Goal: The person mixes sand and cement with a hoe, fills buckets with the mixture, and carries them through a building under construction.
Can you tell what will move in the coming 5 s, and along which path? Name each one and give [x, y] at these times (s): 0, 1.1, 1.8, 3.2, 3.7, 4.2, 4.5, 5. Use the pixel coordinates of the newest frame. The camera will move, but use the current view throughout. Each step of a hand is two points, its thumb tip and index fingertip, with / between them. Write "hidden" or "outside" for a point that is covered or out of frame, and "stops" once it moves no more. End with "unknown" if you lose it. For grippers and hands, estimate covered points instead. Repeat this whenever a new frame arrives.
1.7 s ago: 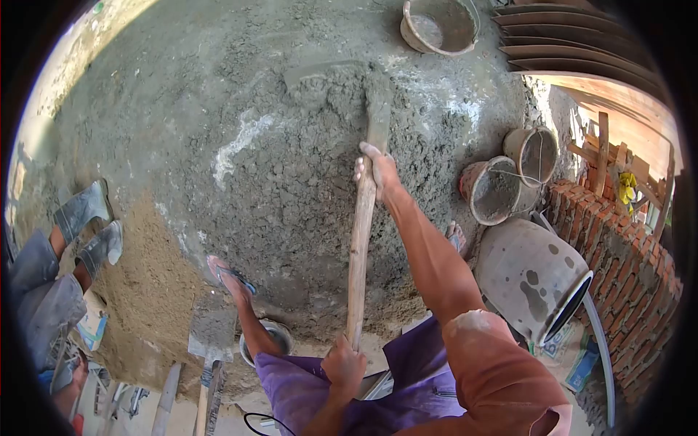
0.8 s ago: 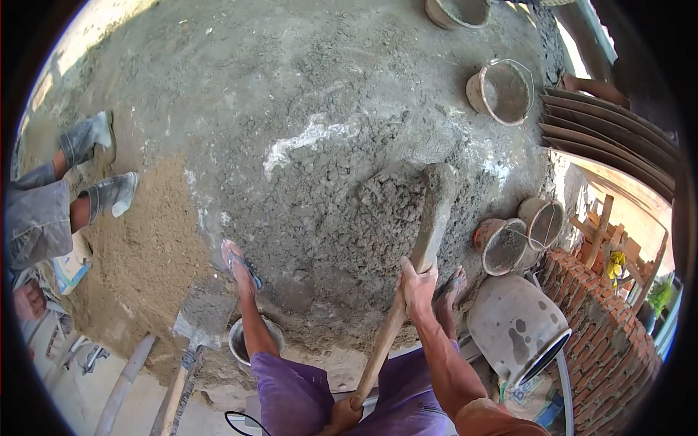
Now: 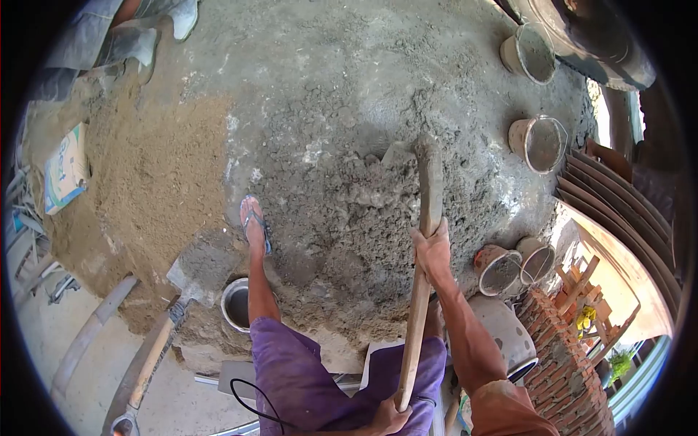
wooden-handled hoe: [425, 256] [438, 197] [410, 157] [418, 295] [408, 275] [387, 270] [474, 295] [449, 315]
left hand: [411, 400]/[404, 391] [382, 313]/[375, 301] [377, 280]/[366, 263] [296, 269]/[301, 264] [250, 263]/[256, 256] [242, 327]/[244, 321] [344, 332]/[338, 322] [422, 426]/[411, 392]
right hand: [415, 223]/[428, 220] [455, 148]/[454, 152] [411, 107]/[419, 109] [445, 288]/[443, 289] [437, 264]/[435, 266] [410, 252]/[408, 255] [503, 273]/[500, 274] [462, 246]/[462, 252]

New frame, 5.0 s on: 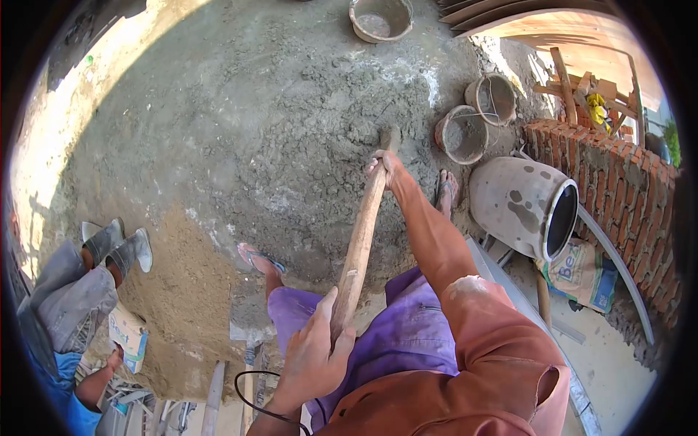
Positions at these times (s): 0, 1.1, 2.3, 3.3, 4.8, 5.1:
wooden-handled hoe: [369, 213] [338, 219] [513, 215] [456, 201] [511, 229] [554, 230]
left hand: [352, 327]/[327, 298] [273, 342]/[264, 342] [615, 345]/[599, 253] [336, 273]/[335, 263] [611, 362]/[585, 287] [622, 377]/[607, 295]
right hand: [375, 149]/[377, 154] [343, 188]/[345, 190] [450, 156]/[454, 160] [479, 166]/[478, 170] [455, 165]/[460, 171] [510, 156]/[512, 161]

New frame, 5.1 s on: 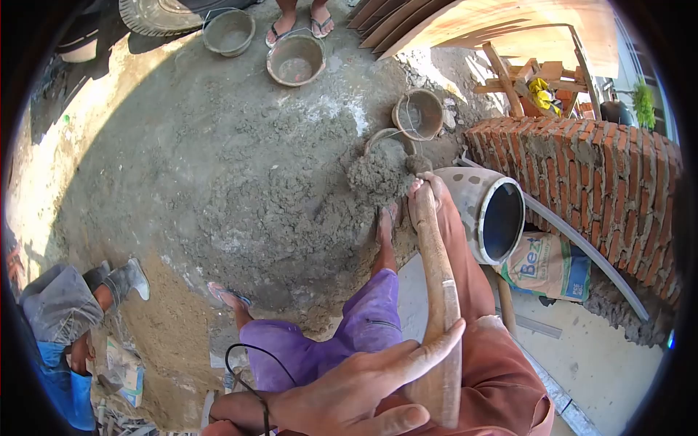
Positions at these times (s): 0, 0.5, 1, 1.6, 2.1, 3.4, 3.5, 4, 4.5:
wooden-handled hoe: [431, 245] [369, 224] [305, 207] [365, 229] [457, 184] [301, 270] [308, 270] [431, 231] [419, 179]
left hand: [425, 425]/[437, 321] [278, 280]/[280, 273] [299, 310]/[290, 309] [403, 367]/[367, 267] [413, 338]/[410, 248] [285, 349]/[278, 336] [287, 351]/[276, 326] [527, 380]/[506, 265] [347, 288]/[344, 255]
right hand: [415, 173]/[417, 178] [381, 195]/[382, 196] [311, 152]/[313, 156] [331, 175]/[331, 178] [462, 116]/[462, 121] [313, 216]/[315, 220] [316, 213]/[318, 217] [386, 180]/[389, 185] [447, 122]/[448, 124]

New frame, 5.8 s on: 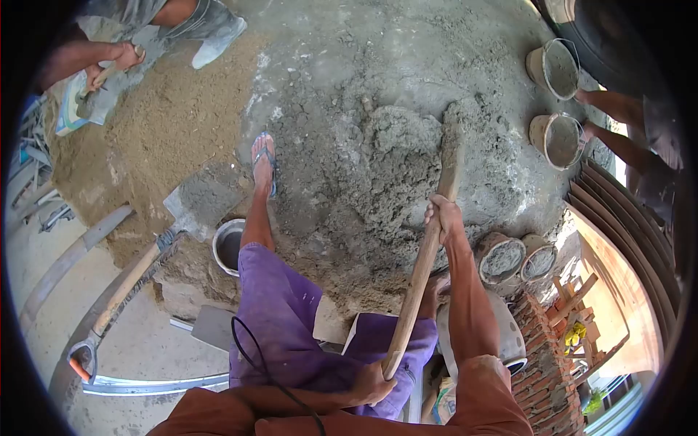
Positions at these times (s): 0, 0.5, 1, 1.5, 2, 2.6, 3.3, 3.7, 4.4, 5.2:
wooden-handled hoe: [433, 234] [340, 153] [398, 234] [374, 220] [415, 156] [467, 260] [424, 253] [436, 231] [430, 244] [409, 244]
small whitish stone: hidden hidden [378, 96] [378, 96] [378, 96] [378, 96] [378, 96] [419, 130] [506, 226] hidden
left hand: [396, 375]/[390, 366] [384, 293]/[373, 285] [440, 403]/[441, 395] [428, 331]/[425, 328] [413, 311]/[410, 308] [421, 410]/[424, 404] [365, 375]/[366, 367] [368, 380]/[367, 373] [376, 374]/[381, 364] [317, 353]/[318, 345]
right hand: [431, 190]/[433, 196] [321, 93]/[324, 97] [372, 202]/[381, 202] [351, 187]/[356, 188] [405, 99]/[408, 102] [471, 223]/[476, 218] [426, 156]/[431, 145] [396, 140]/[400, 136] [506, 243]/[510, 242] [433, 207]/[432, 212]

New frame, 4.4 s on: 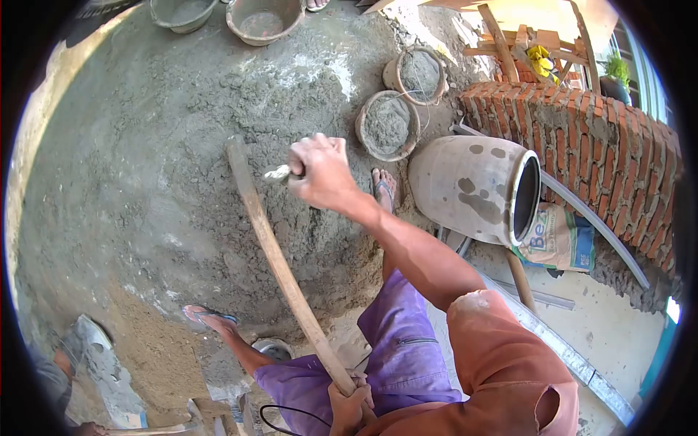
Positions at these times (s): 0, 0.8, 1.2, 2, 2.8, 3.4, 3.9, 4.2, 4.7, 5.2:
wooden-handled hoe: [278, 262] [284, 267] [296, 199] [258, 295] [305, 264] [285, 258] [376, 157] outside [263, 70] [207, 166]
left hand: [367, 384]/[362, 374] [351, 385]/[347, 379] [304, 320]/[291, 315] [298, 421]/[295, 419] [365, 401]/[355, 396] [302, 402]/[274, 380] unknown
right hand: [304, 174]/[304, 169] [250, 235]/[261, 230] [292, 90]/[295, 93] [245, 250]/[249, 251] [277, 218]/[281, 219] [285, 173]/[289, 177] [305, 117]/[313, 118] outside [259, 9]/[264, 12] [187, 107]/[189, 111]

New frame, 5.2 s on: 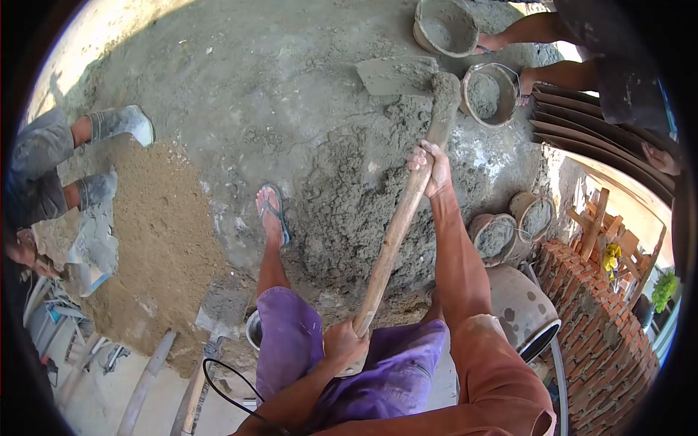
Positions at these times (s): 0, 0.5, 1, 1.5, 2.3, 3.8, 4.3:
wooden-handled hoe: [411, 196] [422, 281] [412, 290] [455, 278] [584, 292] [429, 292] [421, 299]
left hand: [368, 329]/[360, 318] [420, 407]/[416, 402] [359, 396]/[353, 384] [406, 381]/[401, 369] unknown
right hand: [426, 140]/[425, 144] [418, 239]/[419, 241] [427, 248]/[424, 252] [464, 224]/[464, 228] [549, 186]/[548, 189] [442, 252]/[440, 252] [431, 241]/[431, 246]

